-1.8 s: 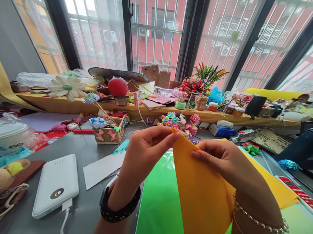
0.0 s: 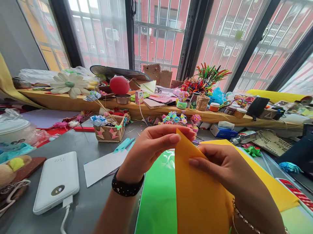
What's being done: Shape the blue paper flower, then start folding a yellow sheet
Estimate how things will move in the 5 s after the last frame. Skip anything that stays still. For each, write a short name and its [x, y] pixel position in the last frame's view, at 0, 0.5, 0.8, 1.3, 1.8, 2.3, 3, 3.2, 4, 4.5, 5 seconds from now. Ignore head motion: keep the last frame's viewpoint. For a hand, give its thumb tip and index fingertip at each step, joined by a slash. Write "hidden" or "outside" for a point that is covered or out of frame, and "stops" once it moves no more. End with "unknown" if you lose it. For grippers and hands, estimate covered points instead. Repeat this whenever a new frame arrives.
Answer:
yellow paper sheet: [202, 194] [200, 194] [200, 193] [201, 193] [200, 191] [199, 188] [212, 183] [217, 181] [230, 185] [237, 188] [209, 177]
left hand: [182, 135]/[190, 133] [182, 129]/[189, 130] [183, 125]/[188, 126] [184, 127]/[187, 131] [190, 149]/[191, 146] [189, 149]/[191, 145] [202, 157]/[211, 158] [205, 156]/[214, 158] [215, 172]/[228, 173] [220, 175]/[241, 174] [190, 142]/[199, 142]
right hand: [186, 158]/[194, 169] [187, 156]/[191, 167] [187, 154]/[191, 165] [188, 155]/[191, 167] [193, 148]/[193, 155] [191, 147]/[193, 153] [214, 143]/[217, 148] [219, 145]/[221, 154] [235, 144]/[234, 157] [244, 147]/[245, 160] [201, 158]/[199, 151]

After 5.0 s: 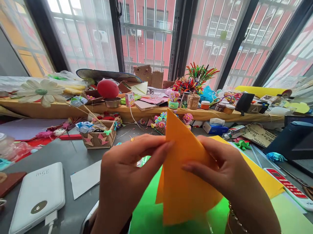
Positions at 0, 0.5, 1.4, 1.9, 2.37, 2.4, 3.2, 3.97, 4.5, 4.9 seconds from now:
yellow paper sheet: [187, 179] [186, 169] [184, 168] [185, 165] [176, 162] [177, 163] [166, 145] [149, 132] [166, 103] [178, 80]
left hand: [170, 145]/[177, 145] [172, 154]/[174, 154] [170, 153]/[172, 153] [170, 154]/[172, 155] [161, 142]/[162, 142] [161, 142]/[161, 143] [148, 133]/[146, 134] [129, 121]/[125, 120] [113, 114]/[116, 116] [170, 141]/[168, 135]
right hand: [181, 160]/[181, 153] [184, 143]/[183, 142] [184, 142]/[184, 140] [186, 140]/[186, 138] [191, 135]/[193, 137] [191, 134]/[193, 136] [183, 134]/[183, 136] [179, 143]/[181, 146] [189, 129]/[190, 130] [184, 123]/[183, 127]

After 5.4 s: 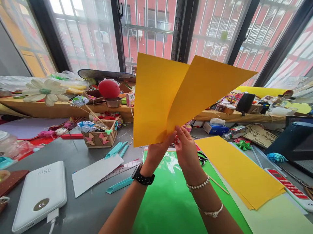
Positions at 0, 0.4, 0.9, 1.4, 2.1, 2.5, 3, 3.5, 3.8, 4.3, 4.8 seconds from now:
yellow paper sheet: [177, 92] [177, 98] [164, 108] [157, 116] [154, 111] [150, 109] [153, 111] [117, 75] [144, 101] [142, 101] [127, 93]
left hand: [175, 133]/[174, 129] [170, 131]/[171, 134] [165, 127]/[165, 124] [164, 126]/[158, 118] [159, 124]/[152, 113] [155, 124]/[150, 114] [156, 125]/[150, 114] [139, 123]/[131, 113] [137, 124]/[132, 121] [129, 124]/[126, 123] [115, 122]/[112, 122]
right hand: [176, 127]/[177, 129] [186, 123]/[188, 124] [173, 129]/[173, 132] [181, 126]/[182, 128] [211, 120]/[213, 122] [213, 119]/[214, 121] [202, 120]/[204, 121] [207, 122]/[209, 120] [199, 124]/[201, 125] [197, 125]/[199, 125] [194, 126]/[195, 128]

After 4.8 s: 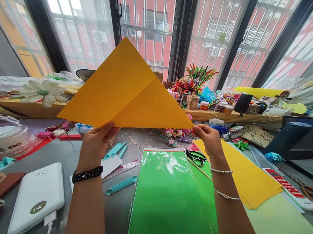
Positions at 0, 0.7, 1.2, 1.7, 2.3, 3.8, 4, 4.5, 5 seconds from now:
yellow paper sheet: [126, 94] [97, 85] [145, 110] [125, 122] [169, 129] [166, 109] [164, 109] [166, 116] [176, 114]
left hand: [114, 123]/[111, 123] [97, 122]/[95, 120] [117, 120]/[114, 120] [140, 131]/[136, 125] [162, 130]/[159, 129] [141, 122]/[141, 122] [140, 122]/[140, 122] [139, 123]/[139, 121] [141, 121]/[137, 115]
right hand: [193, 127]/[194, 128] [194, 125]/[193, 127] [171, 150]/[161, 155] [168, 139]/[167, 139] [172, 133]/[171, 129] [175, 133]/[176, 133] [178, 130]/[178, 130] [188, 125]/[186, 124] [194, 123]/[196, 130]

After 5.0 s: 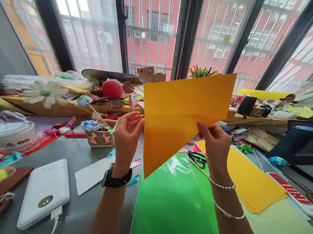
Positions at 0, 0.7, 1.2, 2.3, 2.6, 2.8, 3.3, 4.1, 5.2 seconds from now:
yellow paper sheet: [180, 114] [163, 105] [161, 113] [172, 143] [174, 146] [173, 147] [161, 137] [187, 142] [198, 150]
left hand: [146, 120]/[142, 115] [168, 131]/[174, 139] [136, 118]/[138, 115] [137, 128]/[137, 128] [146, 121]/[149, 123] [154, 122]/[161, 126] [156, 123]/[153, 118] [168, 146]/[174, 144] [164, 141]/[178, 140]
right hand: [199, 124]/[200, 131] [171, 142]/[170, 135] [195, 127]/[192, 124] [190, 145]/[186, 136] [187, 138]/[183, 133] [188, 133]/[185, 123] [184, 137]/[174, 130] [209, 149]/[200, 127] [224, 158]/[220, 142]

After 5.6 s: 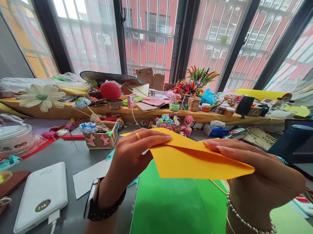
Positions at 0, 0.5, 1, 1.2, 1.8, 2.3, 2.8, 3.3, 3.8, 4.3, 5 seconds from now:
yellow paper sheet: [191, 157] [189, 154] [189, 156] [189, 157] [191, 153] [186, 160] [182, 153] [183, 163] [175, 160] [174, 163] [168, 152]
left hand: [163, 149]/[175, 140] [162, 146]/[176, 141] [156, 144]/[174, 142] [154, 144]/[173, 142] [168, 150]/[176, 147] [181, 160]/[190, 155] [176, 152]/[187, 150] [182, 160]/[190, 152] [177, 152]/[185, 147] [174, 144]/[176, 144] [162, 132]/[158, 128]
right hand: [228, 158]/[220, 152] [227, 157]/[223, 154] [225, 169]/[225, 161] [229, 164]/[226, 159] [228, 162]/[229, 160] [219, 171]/[219, 165] [196, 160]/[197, 142] [197, 150]/[194, 151] [191, 147]/[191, 147] [188, 145]/[189, 151] [183, 147]/[183, 153]

